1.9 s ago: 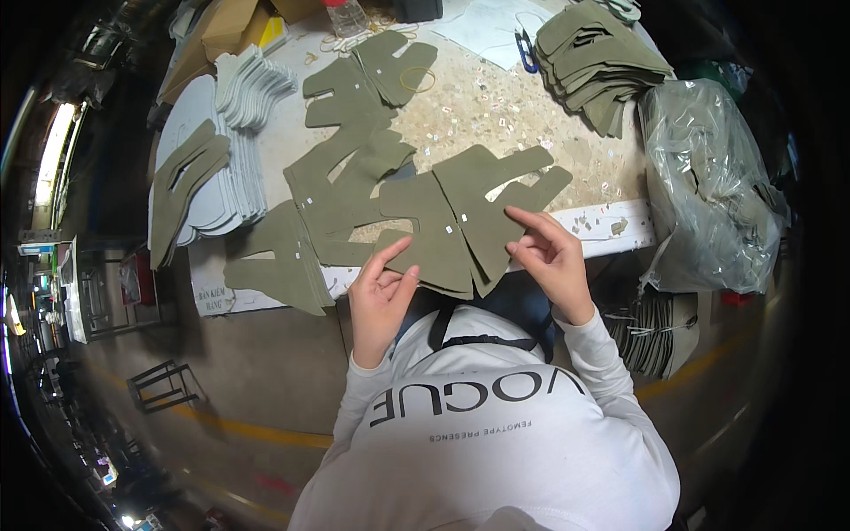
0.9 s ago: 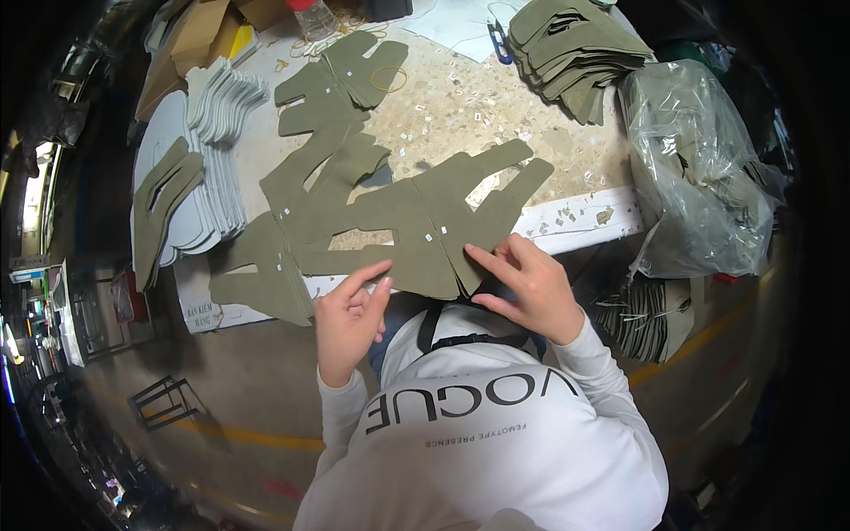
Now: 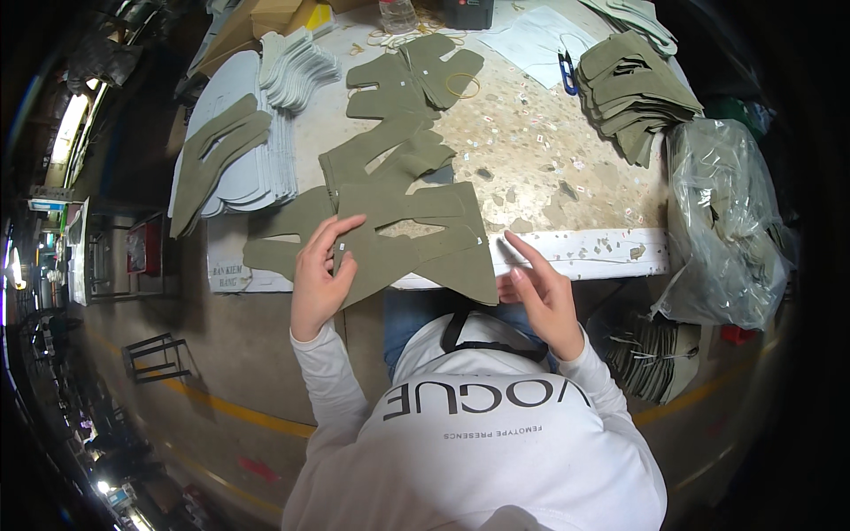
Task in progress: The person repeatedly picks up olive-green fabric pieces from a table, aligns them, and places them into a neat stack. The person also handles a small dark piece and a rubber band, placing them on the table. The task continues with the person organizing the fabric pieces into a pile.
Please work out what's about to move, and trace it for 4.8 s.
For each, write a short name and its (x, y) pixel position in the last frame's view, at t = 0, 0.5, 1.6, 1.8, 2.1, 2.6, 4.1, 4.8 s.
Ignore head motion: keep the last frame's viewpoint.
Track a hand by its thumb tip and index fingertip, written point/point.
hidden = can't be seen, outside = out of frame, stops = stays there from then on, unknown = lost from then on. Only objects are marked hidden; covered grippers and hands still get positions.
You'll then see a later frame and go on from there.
short olive notched fabric piece: (452, 239) (517, 228) (496, 236) (551, 220) (609, 191) hidden hidden hidden
short olive notched fabric piece: (372, 236) (385, 246) (407, 254) (432, 252) (433, 247) (435, 222) (202, 159) (202, 159)
long olive forked fabric piece: (467, 272) (470, 241) (467, 258) (507, 239) (579, 204) hidden hidden hidden
long olive forked fabric piece: (422, 228) (432, 240) (436, 264) (477, 242) (486, 243) (488, 237) (234, 132) (234, 132)
long olive forked fabric piece: (353, 162) (353, 162) (353, 162) (353, 162) (353, 162) (353, 162) (353, 162) (394, 191)
left hand: (347, 259)/(358, 223) (372, 264)/(368, 227) (383, 265)/(383, 235) (409, 271)/(407, 235) (417, 271)/(413, 231) (418, 271)/(401, 224) (273, 190)/(264, 184) (388, 206)/(371, 163)
right hand: (512, 274)/(507, 236) (539, 238)/(523, 190) (521, 249)/(504, 211) (582, 238)/(563, 190) (640, 222)/(625, 161) (430, 282)/(413, 236) (519, 200)/(508, 187) (429, 255)/(396, 241)

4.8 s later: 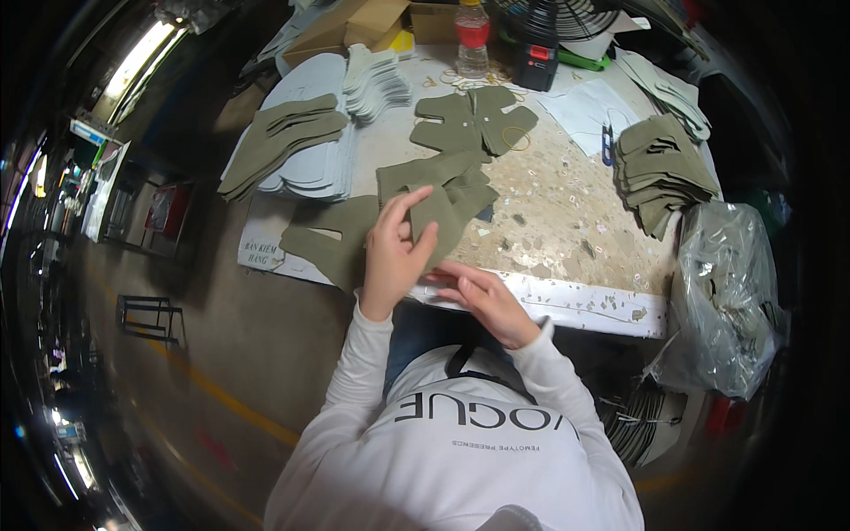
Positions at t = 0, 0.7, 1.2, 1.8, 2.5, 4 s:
long olive forked fabric piece: (441, 215) (546, 259) (546, 262) (550, 249) (550, 249) (542, 257)
long olive forked fabric piece: (345, 239) (345, 239) (345, 239) (345, 239) (342, 243) (476, 259)
left hand: (432, 228)/(426, 186) (528, 281)/(530, 230) (355, 278)/(352, 261) (361, 283)/(348, 270) (320, 224)/(311, 222) (494, 337)/(509, 310)
right hand: (459, 277)/(430, 260) (657, 249)/(623, 222) (589, 246)/(590, 222) (508, 281)/(501, 266) (514, 277)/(506, 263) (516, 323)/(520, 287)

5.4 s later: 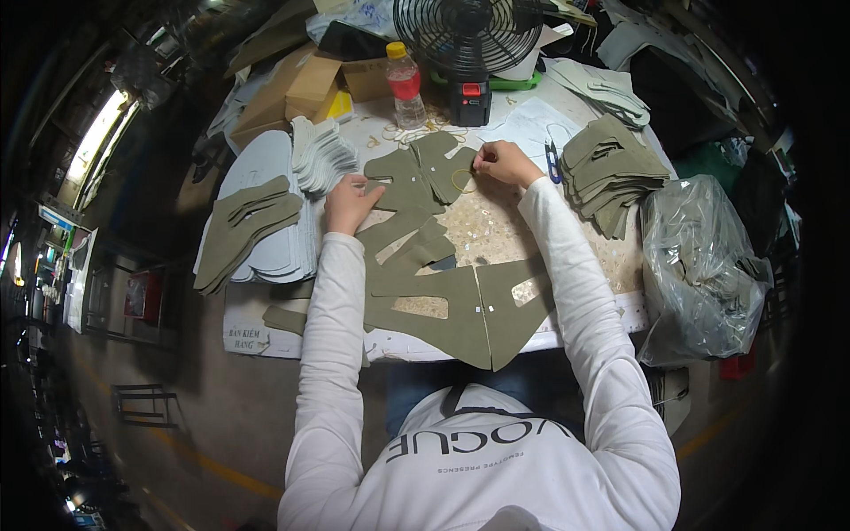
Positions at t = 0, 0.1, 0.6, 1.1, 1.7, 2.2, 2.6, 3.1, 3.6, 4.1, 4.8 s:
long olive forked fabric piece: (509, 303) (509, 303) (509, 303) (509, 303) (509, 303) (509, 303) (509, 303) (509, 303) (509, 303) (468, 312) (445, 320)
long olive forked fabric piece: (452, 311) (452, 311) (452, 311) (452, 311) (452, 311) (452, 311) (452, 311) (452, 311) (452, 311) (452, 311) (473, 339)
short olive notched fabric piece: (401, 178) (401, 178) (401, 174) (386, 169) (361, 211) (449, 289) (451, 302) (456, 308) (465, 299) (465, 299) (493, 312)
short olive notched fabric piece: (442, 165) (442, 165) (442, 165) (448, 162) (565, 247) (509, 286) (505, 298) (505, 304) (507, 304) (422, 313) (398, 320)
yellow rubber band: (464, 181) (463, 180) (497, 130) hidden hidden hidden hidden hidden hidden hidden hidden
left hand: (381, 191)/(362, 185) (382, 196)/(366, 192) (394, 178)/(384, 155) (350, 161)/(351, 149) (341, 203)/(356, 182) (453, 339)/(443, 301) (467, 351)/(464, 327) (463, 363)/(463, 339) (471, 323)/(471, 302) (385, 333)/(410, 285) (381, 335)/(381, 295)
right hand: (471, 171)/(475, 164) (470, 172)/(474, 169) (500, 134)/(502, 126) (465, 152)/(467, 144) (562, 212)/(542, 201) (522, 316)/(522, 280) (518, 343)/(521, 305) (514, 354)/(521, 315) (515, 358)/(514, 323) (525, 331)/(520, 309) (512, 330)/(514, 275)

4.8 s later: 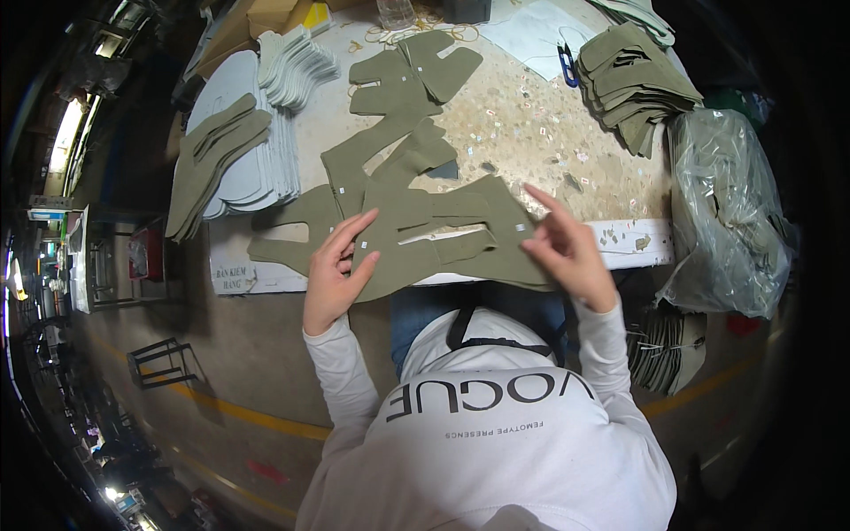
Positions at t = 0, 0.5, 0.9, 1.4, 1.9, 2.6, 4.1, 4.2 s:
long olive forked fabric piece: (449, 236) (460, 237) (439, 256) (428, 241) (464, 237) (470, 213) (236, 132) (235, 130)
long olive forked fabric piece: (481, 258) (543, 231) (470, 235) (468, 237) (580, 200) hidden hidden hidden
short olive notched fabric piece: (505, 228) (577, 216) (497, 228) (497, 221) (611, 187) hidden hidden hidden
short olive notched fabric piece: (393, 239) (403, 242) (398, 245) (395, 246) (411, 248) (407, 229) (189, 161) (188, 158)
left hand: (375, 258)/(372, 212) (382, 258)/(383, 215) (349, 267)/(349, 234) (353, 262)/(351, 232) (387, 272)/(387, 233) (395, 268)/(378, 230) (173, 162)/(171, 137) (171, 149)/(172, 124)
right hand: (526, 250)/(527, 186) (608, 225)/(590, 178) (563, 232)/(527, 167) (530, 228)/(515, 194) (631, 201)/(616, 154) (413, 256)/(394, 221) (513, 188)/(501, 173) (513, 188)/(501, 173)

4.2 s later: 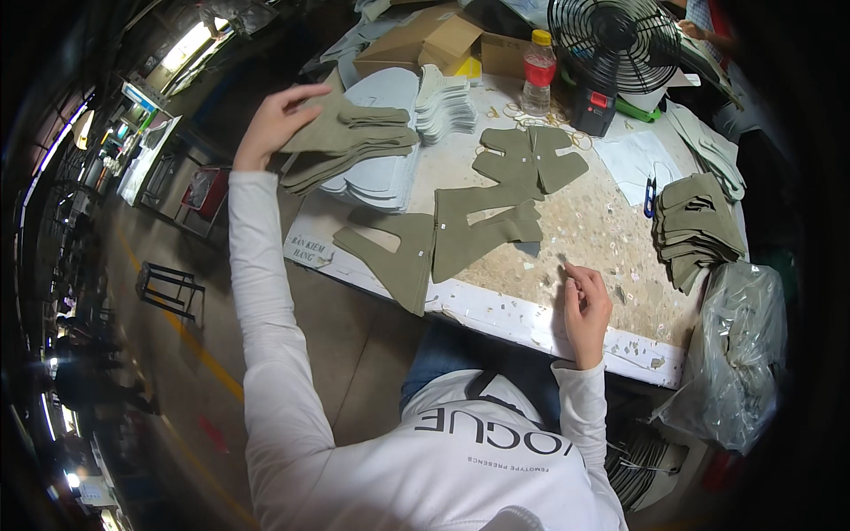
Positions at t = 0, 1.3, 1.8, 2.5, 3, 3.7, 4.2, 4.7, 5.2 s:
long olive forked fabric piece: (462, 226) (462, 224) (499, 269) (592, 305) stops
long olive forked fabric piece: (401, 252) (401, 252) (401, 252) (401, 252) (401, 252) (419, 256) (482, 291) (528, 290) (530, 292)
left hand: (319, 114)/(328, 94) (445, 248)/(430, 243) (484, 284)/(484, 236) (558, 323)/(565, 292) (399, 285)/(395, 280) (437, 293)/(434, 284) (427, 262)/(459, 253) (470, 284)/(457, 247) (521, 355)/(540, 346)
right hand: (573, 282)/(568, 266) (564, 290)/(563, 273) (525, 278)/(491, 262) (668, 301)/(677, 281) (565, 296)/(581, 262) (506, 290)/(504, 256) (505, 312)/(512, 271) (560, 353)/(569, 319) (557, 365)/(558, 341)

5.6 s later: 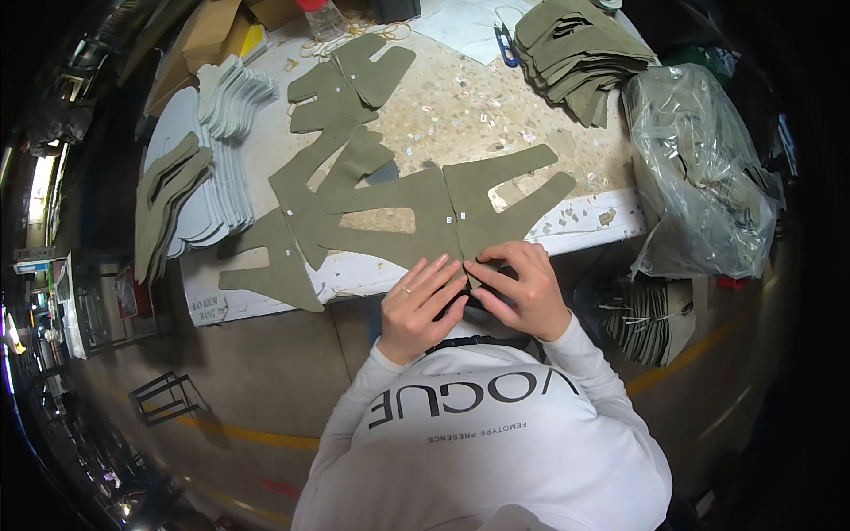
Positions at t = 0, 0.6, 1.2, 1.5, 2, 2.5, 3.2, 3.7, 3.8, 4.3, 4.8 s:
long olive forked fabric piece: (489, 204) (482, 221) stops
blue thread snips: (506, 44) (501, 35) (492, 95) (409, 201) (405, 204) (464, 94) (504, 47) (504, 47) (504, 47) (504, 47) hidden
left hand: (452, 292)/(462, 274) (358, 205)/(344, 191) (370, 197)/(372, 186) (374, 195)/(373, 187) (375, 197)/(375, 189) (382, 196)/(377, 189) (326, 184)/(305, 172) (333, 167)/(319, 161) (328, 171)/(314, 165) (294, 113)/(282, 116) (324, 122)/(298, 110)
right hand: (483, 289)/(473, 265) (496, 57)/(495, 56) (499, 109)/(516, 116) (420, 204)/(439, 205) (414, 205)/(432, 208) (469, 96)/(487, 109) (554, 260)/(487, 268) unknown

